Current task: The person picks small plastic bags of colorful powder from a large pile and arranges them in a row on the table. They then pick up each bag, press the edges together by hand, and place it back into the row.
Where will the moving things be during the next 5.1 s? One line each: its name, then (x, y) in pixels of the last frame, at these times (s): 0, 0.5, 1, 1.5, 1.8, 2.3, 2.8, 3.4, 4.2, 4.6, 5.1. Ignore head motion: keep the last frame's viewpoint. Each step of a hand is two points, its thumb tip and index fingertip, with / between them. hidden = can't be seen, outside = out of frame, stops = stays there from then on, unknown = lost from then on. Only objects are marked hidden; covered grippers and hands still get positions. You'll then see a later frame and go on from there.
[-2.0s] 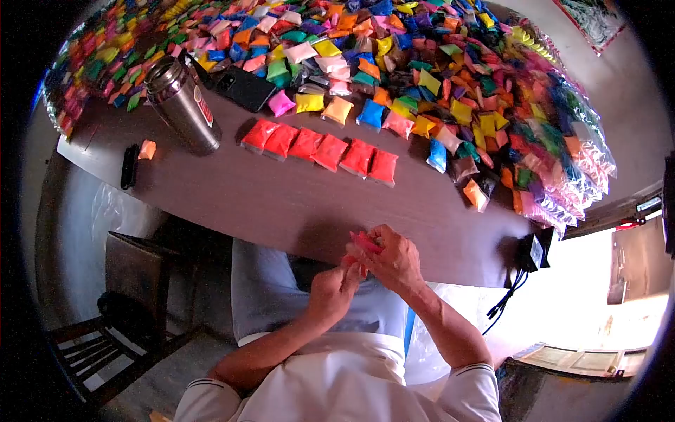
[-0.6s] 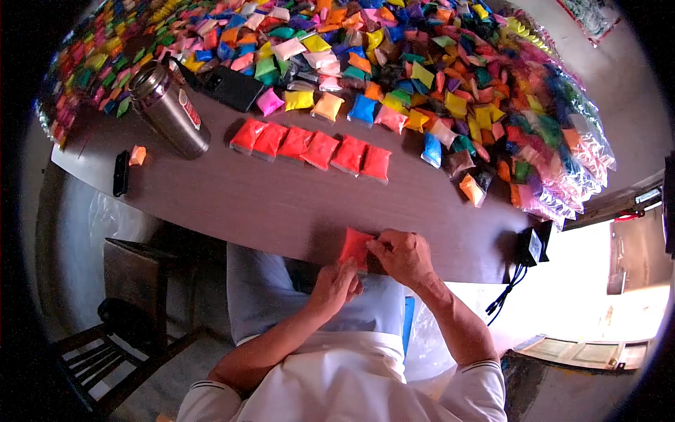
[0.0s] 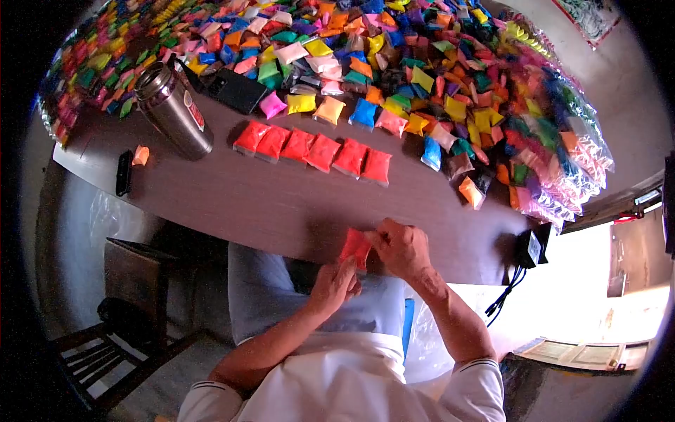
red powder bag: (355, 249) (353, 250) (354, 250) (359, 246) (402, 212) (403, 180) (399, 173) stops
small pink tool: hidden hidden hidden (376, 249) (418, 211) (414, 172) (414, 159) (431, 155) (438, 156) (441, 161) (435, 160)
left hand: (354, 260)/(347, 283) (350, 262)/(344, 284) (352, 260)/(344, 284) (362, 261)/(357, 278) (350, 259)/(338, 287) (301, 201)/(296, 236) (326, 206)/(315, 213) (328, 207)/(321, 211) (376, 207)/(368, 214) (399, 219)/(385, 222) (405, 248)/(395, 243)
right hand: (374, 232)/(387, 237) (370, 250)/(380, 251) (366, 247)/(377, 249) (370, 251)/(381, 245) (409, 213)/(419, 206) (415, 180)/(418, 169) (414, 168)/(420, 156) (432, 163)/(429, 161) (439, 160)/(437, 171) (436, 168)/(434, 158) (432, 165)/(429, 162)

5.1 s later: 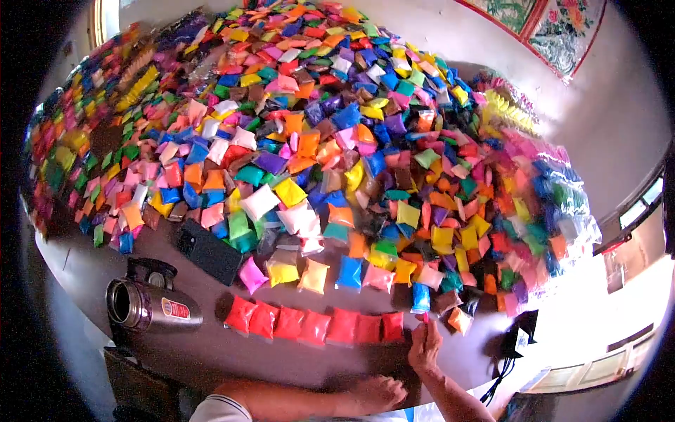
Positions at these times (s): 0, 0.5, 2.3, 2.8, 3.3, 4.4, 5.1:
red powder bag: hidden hidden hidden (459, 221) (410, 351) (413, 363) (411, 356)
small pink tool: (425, 318) hidden hidden hidden (426, 343) (428, 346) (432, 353)
right hand: (422, 326)/(418, 318) (392, 286)/(388, 270) unknown

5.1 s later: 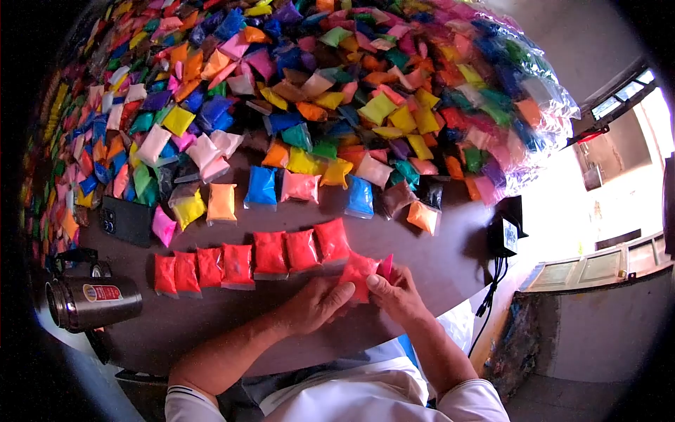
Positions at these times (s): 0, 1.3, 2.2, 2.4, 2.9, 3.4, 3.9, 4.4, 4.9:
red powder bag: (359, 276) (363, 276) (368, 282) (368, 279) (365, 289) (377, 242) (368, 237) stops
small pink tool: (386, 267) (391, 269) (385, 268) (383, 269) (383, 272) (391, 225) hidden hidden hidden
left hand: (352, 285)/(359, 285) (359, 296)/(357, 301) (357, 300)/(357, 309) (363, 301)/(363, 297) (359, 309)/(361, 304) (360, 308)/(345, 315) (357, 307)/(346, 314) (358, 305)/(349, 312) (353, 306)/(351, 311)
right hand: (372, 275)/(363, 275) (368, 276)/(357, 272) (363, 291)/(363, 272) (354, 293)/(360, 281) (368, 288)/(360, 285) (374, 236)/(379, 235) (368, 235)/(378, 225) (380, 178)/(375, 158) (379, 122)/(378, 99)

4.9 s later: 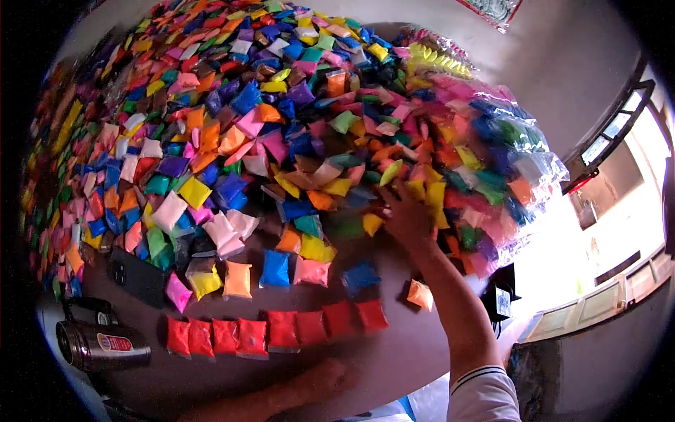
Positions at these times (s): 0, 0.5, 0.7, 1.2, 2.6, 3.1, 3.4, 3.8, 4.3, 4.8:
red powder bag: hidden hidden hidden hidden hidden (344, 207) (357, 311) (359, 355) (367, 358) (369, 357)
small pink tool: hidden hidden hidden hidden hidden (369, 197) (379, 298) (379, 349) (385, 346) (388, 349)
left hand: (360, 375)/(356, 378) (359, 376)/(351, 383) (357, 380)/(350, 385) (362, 372)/(361, 379) (360, 374)/(350, 378) (354, 370)/(350, 373) (352, 363)/(348, 375) (358, 361)/(356, 374) (363, 371)/(359, 374) (364, 374)/(365, 367)
right hand: (384, 210)/(384, 189) (402, 163)/(406, 154) (418, 160)/(421, 159) (364, 204)/(363, 185) (335, 187)/(341, 177) (361, 214)/(359, 213) (376, 311)/(367, 306) (373, 364)/(361, 355) (372, 355)/(364, 356) (371, 360)/(366, 359)

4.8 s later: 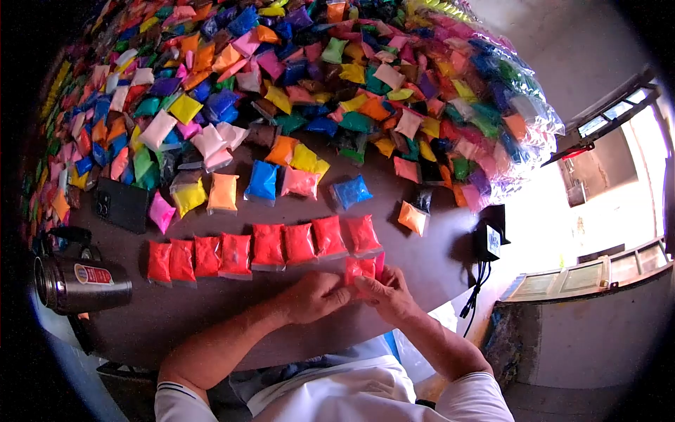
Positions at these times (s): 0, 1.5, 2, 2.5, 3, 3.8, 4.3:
small pink tool: (380, 265) (389, 269) (395, 265) (394, 265) (392, 263) (379, 267) (380, 268)
left hand: (354, 294)/(354, 289) (356, 290)/(353, 294) (353, 284)/(349, 293) (355, 285)/(345, 299) (351, 282)/(343, 301) (353, 285)/(348, 303) (360, 296)/(355, 295)
right hand: (362, 276)/(356, 276) (360, 281)/(354, 274) (370, 266)/(360, 270) (371, 267)/(360, 270) (373, 276)/(366, 275) (356, 288)/(355, 271) (363, 277)/(356, 280)

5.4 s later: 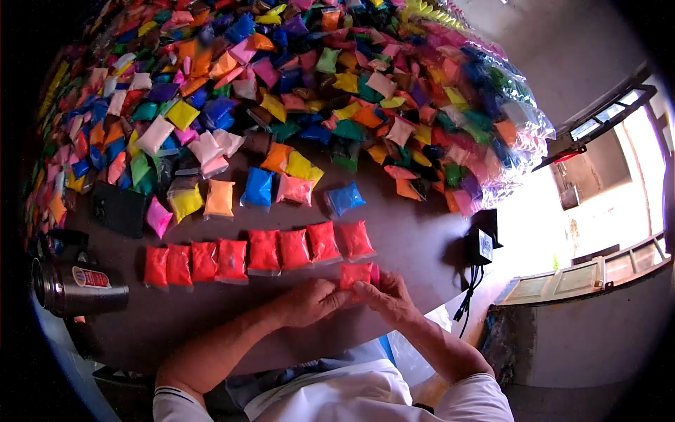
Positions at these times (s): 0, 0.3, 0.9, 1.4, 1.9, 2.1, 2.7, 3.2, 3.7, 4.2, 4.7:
red powder bag: (355, 277) (355, 277) (357, 282) (357, 279) (358, 282) (359, 281) (398, 240) (391, 237) (382, 232) (382, 226) (374, 230)
small pink tool: (376, 274) (375, 271) (380, 271) (379, 274) (380, 273) (381, 272) (416, 231) (406, 227) (396, 221) (365, 240) hidden
right hand: (365, 280)/(354, 283) (359, 279)/(349, 276) (361, 280)/(351, 279) (361, 284)/(351, 284) (362, 283)/(354, 285) (363, 284)/(354, 286) (397, 238)/(398, 241) (395, 235)/(394, 236) (386, 232)/(395, 219) (357, 244)/(365, 234) (375, 233)/(383, 224)

